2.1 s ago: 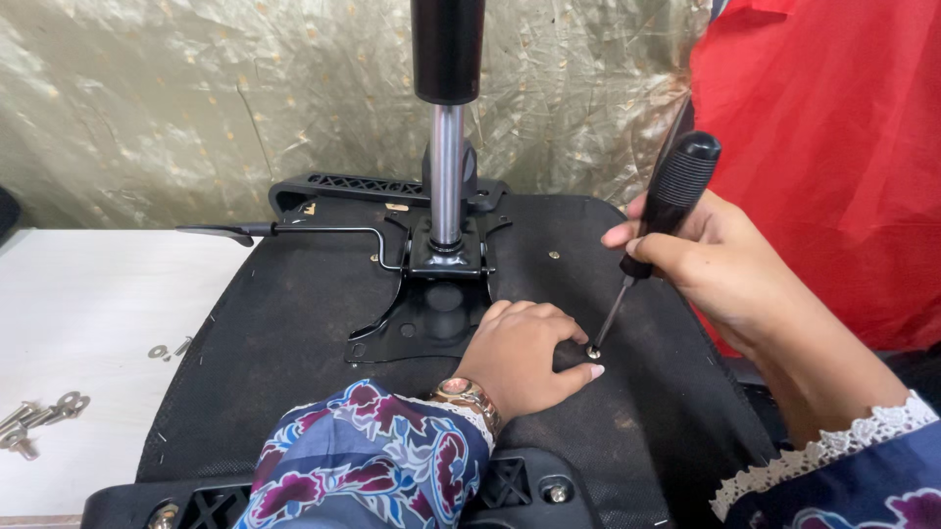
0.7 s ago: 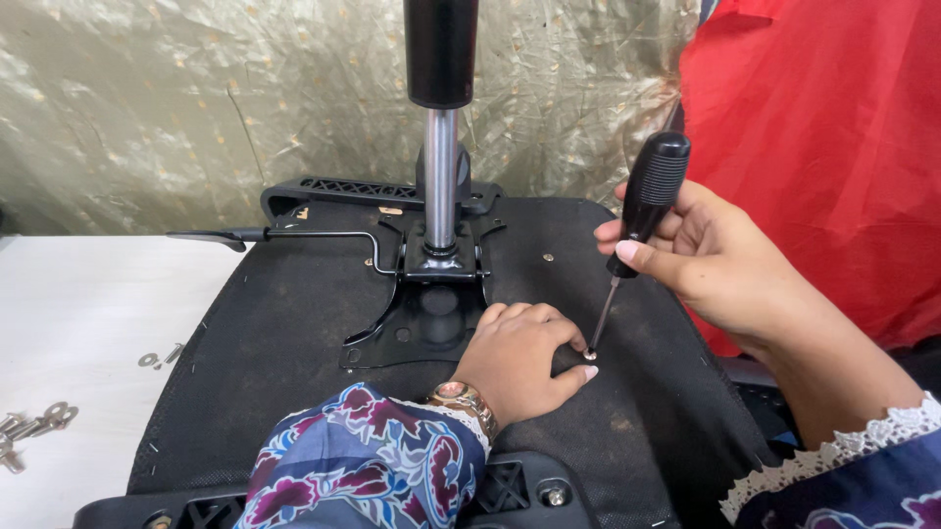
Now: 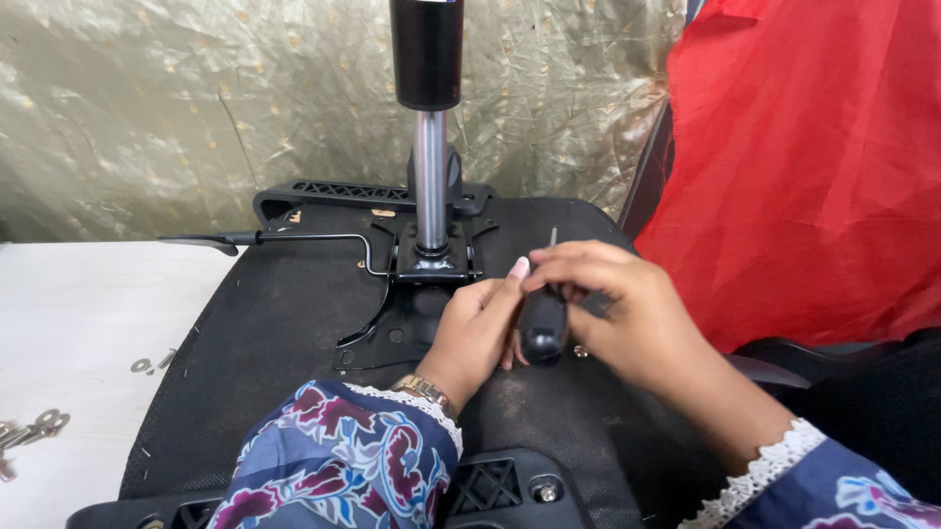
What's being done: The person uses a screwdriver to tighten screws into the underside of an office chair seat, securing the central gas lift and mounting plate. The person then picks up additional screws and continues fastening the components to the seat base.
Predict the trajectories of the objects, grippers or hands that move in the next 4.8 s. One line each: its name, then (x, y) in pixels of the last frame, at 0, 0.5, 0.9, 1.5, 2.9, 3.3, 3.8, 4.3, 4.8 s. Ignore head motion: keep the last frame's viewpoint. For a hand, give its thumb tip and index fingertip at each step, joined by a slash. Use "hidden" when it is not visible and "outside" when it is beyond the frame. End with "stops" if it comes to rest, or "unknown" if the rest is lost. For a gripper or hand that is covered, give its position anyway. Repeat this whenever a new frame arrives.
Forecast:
black-handled screwdriver: (545, 306) (506, 319) (502, 306) stops
left hand: (519, 269)/(537, 308) (524, 277)/(545, 292) (519, 278)/(529, 284) (518, 279)/(525, 280) stops
right hand: (565, 312)/(536, 281) (546, 309)/(539, 274) (567, 356)/(578, 342) (571, 358)/(596, 350) (570, 358)/(600, 356) (572, 356)/(587, 346) (567, 355)/(605, 341) (573, 357)/(567, 332) (567, 365)/(602, 348)

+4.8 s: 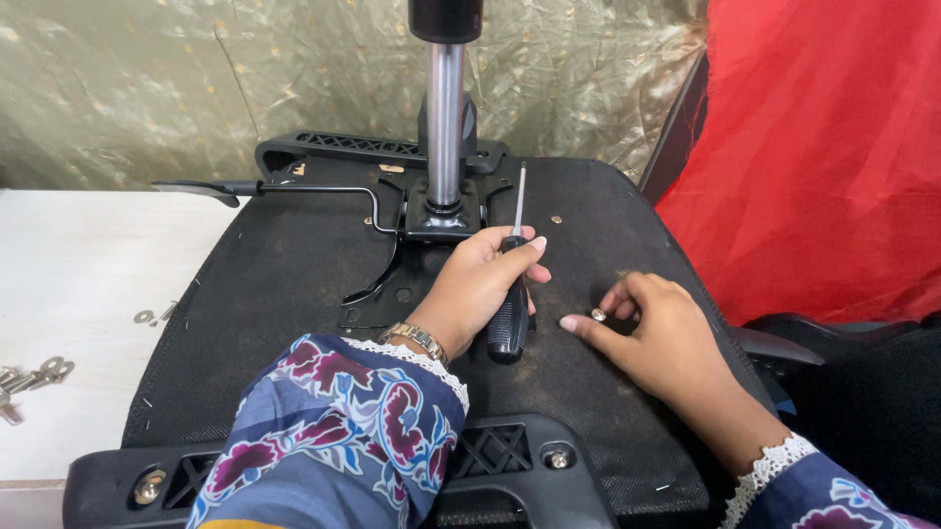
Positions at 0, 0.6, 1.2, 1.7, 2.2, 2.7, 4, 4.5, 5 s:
silver screw: (598, 314) (598, 313) (595, 313) (599, 314) (595, 313) hidden hidden (583, 307) (582, 299)
left hand: (537, 245)/(539, 237) (536, 245)/(538, 236) (538, 244)/(538, 235) (538, 245)/(539, 236) (542, 245)/(540, 237) (545, 251)/(543, 243) (546, 249)/(544, 241) (544, 250)/(541, 242) (559, 264)/(550, 236)
right hand: (578, 333)/(615, 317) (582, 319)/(615, 298) (588, 325)/(596, 285) (585, 320)/(597, 308) (579, 323)/(609, 299) (584, 320)/(593, 304) (585, 317)/(604, 308) (580, 323)/(606, 288) (591, 310)/(600, 299)

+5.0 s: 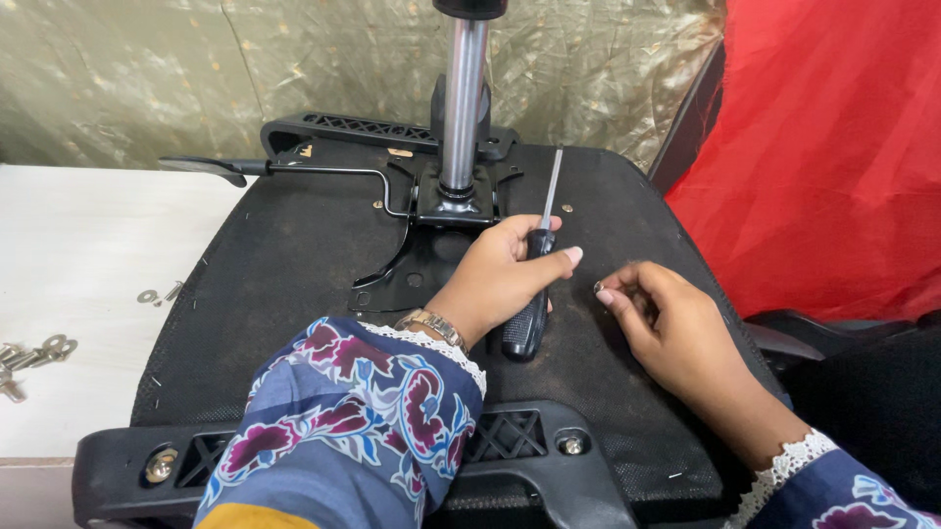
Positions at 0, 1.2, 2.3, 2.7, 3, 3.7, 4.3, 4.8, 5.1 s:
black-handled screwdriver: (537, 260) (540, 291) (583, 274) (581, 275) (582, 281) (667, 199) (653, 126) (645, 104) (633, 106)
silver screw: (600, 289) hidden (154, 315) (164, 323) (160, 318) (151, 305) stops
left hand: (575, 254)/(565, 226) (546, 211)/(549, 262) (165, 320)/(168, 308) (164, 332)/(176, 308) (180, 289)/(171, 276) (499, 241)/(484, 185) (568, 276)/(552, 236) (562, 275)/(537, 271) (559, 274)/(535, 270)
right hand: (606, 301)/(614, 290) (543, 297)/(528, 304) (580, 267)/(562, 280) (581, 268)/(564, 278) (576, 266)/(564, 276) (671, 213)/(679, 196) (648, 93)/(688, 95) (644, 64)/(677, 67) (625, 71)/(667, 70)

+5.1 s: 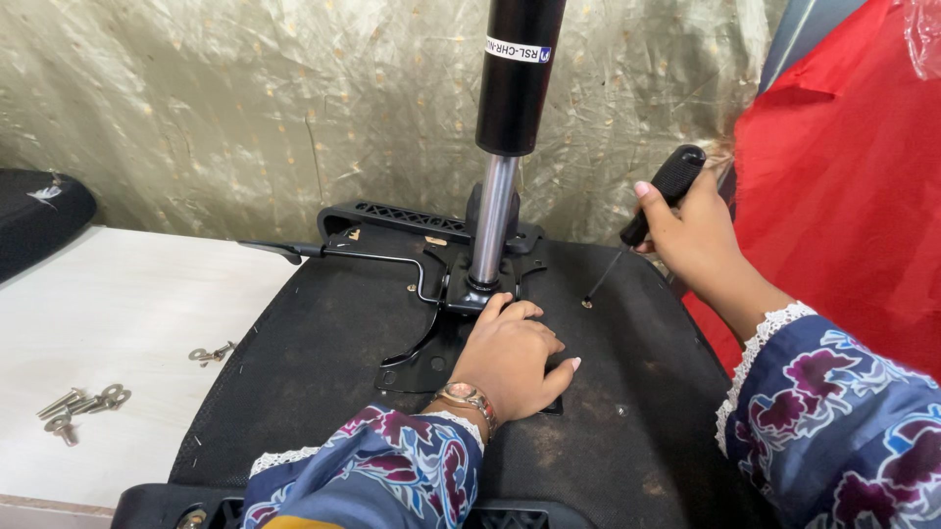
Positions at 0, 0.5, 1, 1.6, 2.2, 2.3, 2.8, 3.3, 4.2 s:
black-handled screwdriver: (648, 217) (645, 219) (641, 219) (641, 216) (632, 216) (632, 218) (641, 219) (622, 212) (618, 214)
right hand: (640, 189)/(679, 189) (635, 190)/(669, 192) (639, 196)/(659, 182) (635, 182)/(646, 177) (615, 175)/(625, 191) (616, 179)/(640, 194) (624, 179)/(636, 190) (607, 190)/(614, 182) (601, 208)/(606, 194)

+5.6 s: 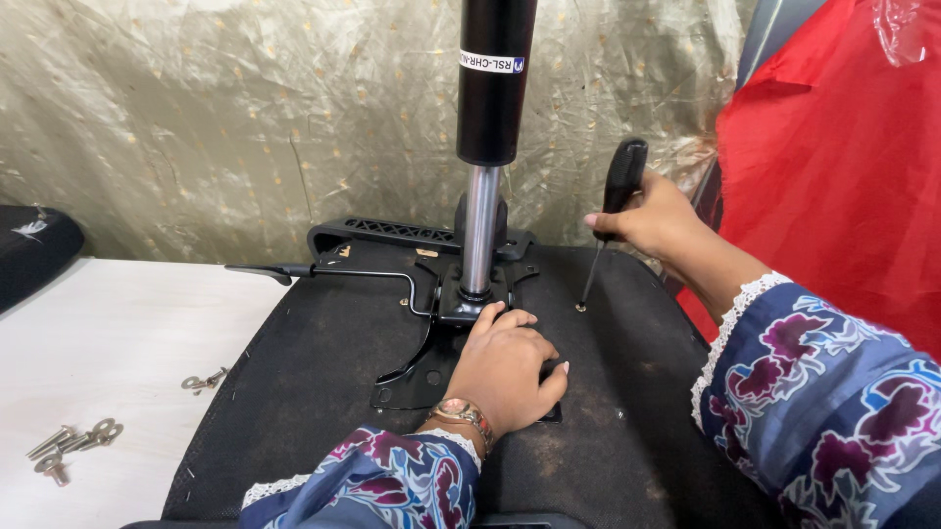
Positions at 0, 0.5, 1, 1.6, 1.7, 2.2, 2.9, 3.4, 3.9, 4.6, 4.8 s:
right hand: (596, 220)/(613, 197) (588, 216)/(598, 195) (584, 222)/(591, 207) (582, 224)/(606, 207) (586, 218)/(602, 198) (597, 216)/(610, 195) (583, 219)/(596, 201) (583, 221)/(600, 204) (588, 225)/(596, 207) (588, 226)/(607, 206) (591, 217)/(606, 200)

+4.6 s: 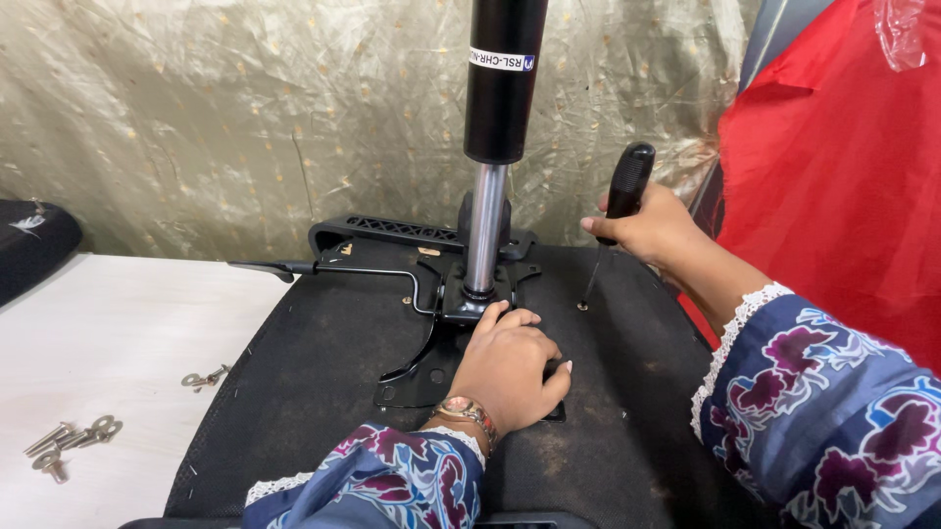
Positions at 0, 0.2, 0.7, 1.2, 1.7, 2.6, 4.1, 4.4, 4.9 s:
black-handled screwdriver: (615, 220) (617, 219) (612, 218) (634, 232) (586, 341) (568, 363) stops
left hand: (566, 367)/(552, 368) (565, 366)/(552, 368) (565, 366)/(553, 366) (565, 366)/(552, 368) (551, 348)/(561, 301) (590, 349)/(562, 330) (583, 351)/(557, 350) stops
right hand: (591, 226)/(609, 206) (593, 217)/(609, 200) (590, 223)/(601, 200) (618, 246)/(623, 216) (580, 356)/(566, 338) (574, 306)/(589, 307) (579, 311)/(579, 289) (580, 307)/(581, 297) (573, 312)/(601, 304)

